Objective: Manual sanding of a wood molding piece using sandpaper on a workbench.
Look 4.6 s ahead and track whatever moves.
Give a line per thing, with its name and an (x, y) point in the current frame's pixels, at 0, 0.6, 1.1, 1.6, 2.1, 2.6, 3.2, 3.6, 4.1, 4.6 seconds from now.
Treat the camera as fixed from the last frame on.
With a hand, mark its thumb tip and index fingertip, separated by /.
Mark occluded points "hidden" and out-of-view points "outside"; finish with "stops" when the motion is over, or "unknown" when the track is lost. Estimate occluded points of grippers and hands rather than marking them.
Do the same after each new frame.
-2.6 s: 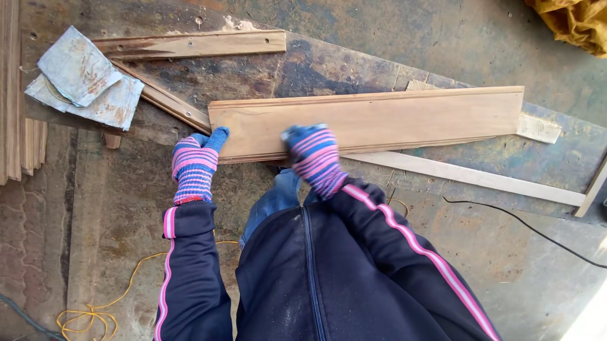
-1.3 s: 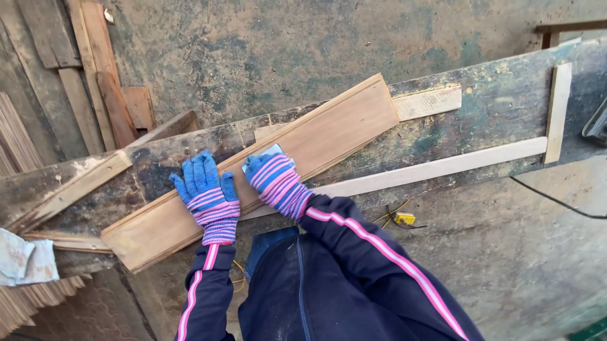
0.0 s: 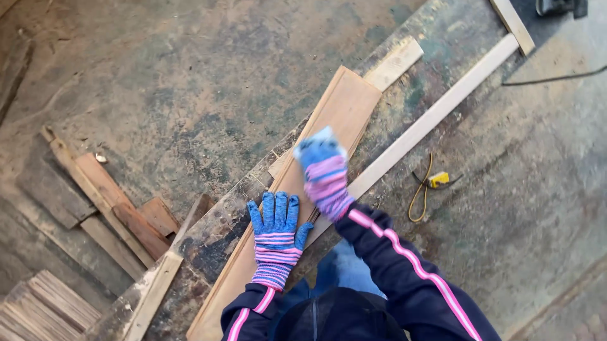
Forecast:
long wooden molding board: (287, 207) (284, 203) (292, 201) (289, 196) (287, 196) (291, 191) (289, 189) (288, 192) (292, 194) (294, 196)
folded light blue sandpaper: (315, 143) (311, 156) (307, 167) (312, 147) (342, 83) (358, 72) (313, 148) (305, 143) (308, 147) (333, 113)
left hand: (312, 228)/(295, 198) (303, 229)/(288, 199) (304, 226)/(287, 198) (306, 224)/(290, 195) (306, 224)/(289, 196) (306, 220)/(291, 191) (305, 220)/(288, 191) (308, 221)/(290, 192) (309, 220)/(261, 195) (291, 216)/(265, 196)
right hand: (302, 156)/(303, 152) (293, 172)/(296, 169) (301, 167)/(296, 162) (307, 153)/(304, 144) (330, 120)/(328, 113) (346, 95)/(345, 85) (314, 153)/(310, 146) (305, 159)/(299, 150) (314, 154)/(314, 142) (329, 132)/(330, 120)

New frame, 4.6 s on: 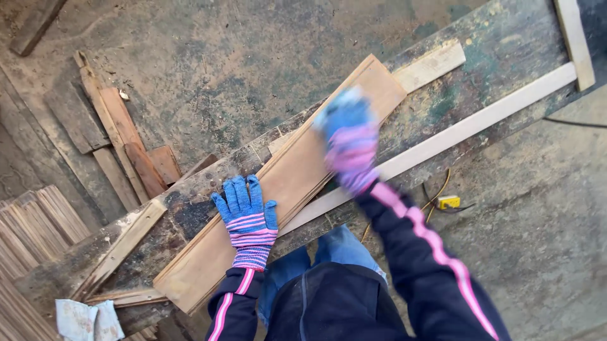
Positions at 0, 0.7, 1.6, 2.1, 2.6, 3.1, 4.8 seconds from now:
long wooden molding board: (282, 183) (276, 183) (275, 184) (273, 187) (274, 184) (281, 208) (281, 201)
folded light blue sandpaper: (340, 105) (310, 174) (325, 136) (320, 113) (345, 80) (391, 149) hidden
left hand: (274, 202)/(251, 176) (274, 201)/(250, 175) (274, 199)/(248, 173) (273, 200)/(248, 174) (272, 201)/(247, 175) (295, 224)/(244, 179) (271, 214)/(283, 202)
right hand: (331, 125)/(334, 113) (318, 192)/(310, 174) (334, 149)/(335, 137) (313, 130)/(313, 122) (338, 100)/(336, 91) (382, 158)/(383, 154) unknown

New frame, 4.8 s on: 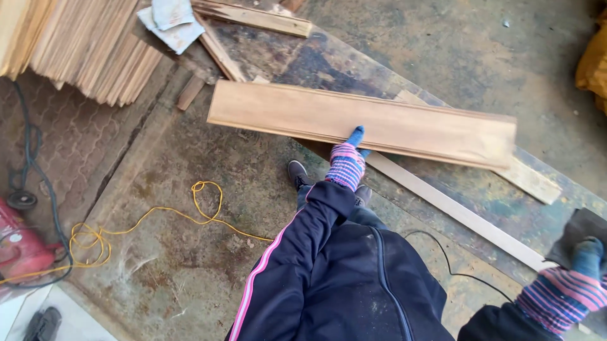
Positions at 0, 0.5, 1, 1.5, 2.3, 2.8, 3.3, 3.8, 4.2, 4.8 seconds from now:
long wooden molding board: (360, 123) (359, 118) (352, 97) (357, 89) (360, 93) (361, 90) (365, 92) stops
folded light blue sandpaper: hidden (570, 244) (480, 121) (433, 93) (451, 77) (499, 82) (512, 95) (498, 93) (515, 93) (506, 85)
left hand: (350, 117)/(354, 127) (345, 133)/(347, 149) (314, 88)/(312, 49) (322, 79)/(320, 42) (321, 81)/(320, 44) (324, 79)/(322, 44) stops

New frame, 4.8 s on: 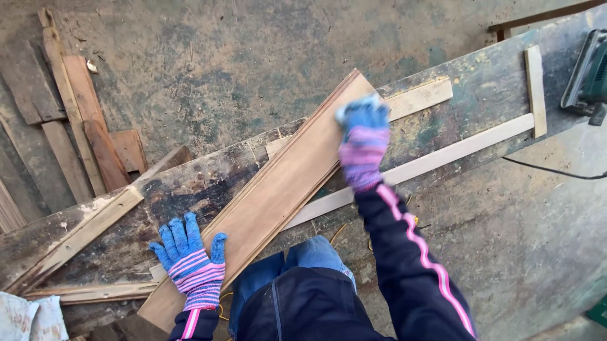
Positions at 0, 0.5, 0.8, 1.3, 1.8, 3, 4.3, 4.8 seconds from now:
long wooden molding board: (265, 199) (272, 191) (273, 195) (274, 200) (265, 211) (265, 219) (255, 227) (242, 234)
folded light blue sandpaper: (358, 109) (301, 166) (339, 151) (311, 185) (266, 233) (295, 218) (271, 201) (225, 232)
left hand: (224, 234)/(188, 213) (223, 236)/(186, 216) (220, 240)/(184, 221) (212, 263)/(163, 244) (206, 265)/(154, 250) (173, 306)/(167, 300) (183, 303)/(192, 295) (172, 306)/(184, 296)
right hand: (349, 117)/(347, 107) (305, 179)/(305, 166) (330, 178)/(326, 171) (309, 204)/(302, 199) (274, 255)/(259, 248) (291, 227)/(283, 225) (267, 211)/(258, 208) (233, 245)/(217, 242)

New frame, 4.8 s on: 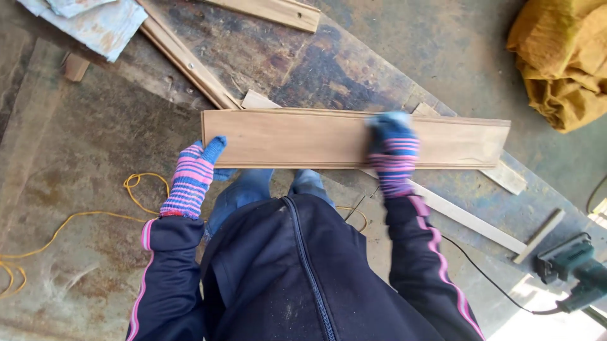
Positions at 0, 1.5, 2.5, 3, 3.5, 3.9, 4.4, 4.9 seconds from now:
long wooden molding board: (353, 139) (354, 122) (346, 125) (350, 136) (359, 137) (364, 136) (352, 130) (357, 128)
folded light blue sandpaper: (389, 122) (293, 131) (296, 135) (331, 144) (340, 149) (254, 135) (269, 139) (394, 131)
left hand: (222, 139)/(224, 142) (226, 119)/(215, 136) (233, 125)/(203, 132) (237, 128)/(202, 136) (233, 124)/(210, 146) (244, 123)/(209, 142) (237, 120)/(210, 143) (238, 122)/(209, 143)
right hand: (374, 138)/(369, 123) (289, 152)/(285, 140) (290, 151)/(289, 141) (323, 167)/(313, 158) (332, 170)/(321, 160) (236, 159)/(234, 154) (254, 157)/(256, 151) (370, 135)/(370, 128)

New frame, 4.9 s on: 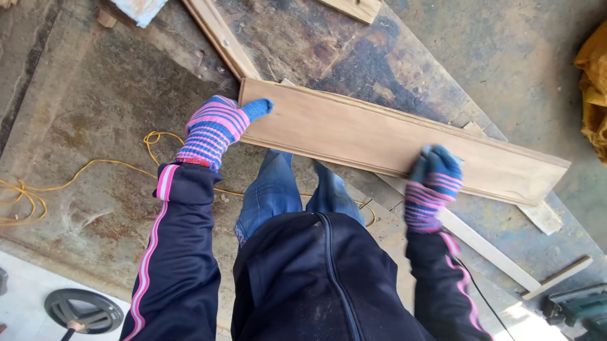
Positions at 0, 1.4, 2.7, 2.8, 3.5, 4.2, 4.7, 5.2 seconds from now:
long wooden molding board: (398, 142) (402, 153) (422, 145) (420, 145) (418, 144) (419, 146) (411, 150) (405, 149)
folded light blue sandpaper: (440, 158) (326, 148) (525, 192) (500, 185) (466, 158) (430, 139) (451, 142) (522, 166)
left hand: (271, 108)/(235, 121) (273, 109)/(235, 120) (383, 106)/(348, 68) (383, 107)/(350, 68) (371, 110)/(348, 66) (372, 109)/(335, 63) (366, 112)/(332, 64) (363, 112)/(328, 65)
right hand: (411, 155)/(414, 149) (307, 170)/(304, 157) (498, 196)/(503, 192) (474, 196)/(483, 183) (452, 166)/(457, 160) (424, 158)/(429, 142) (430, 156)/(440, 140) (504, 163)/(511, 159)

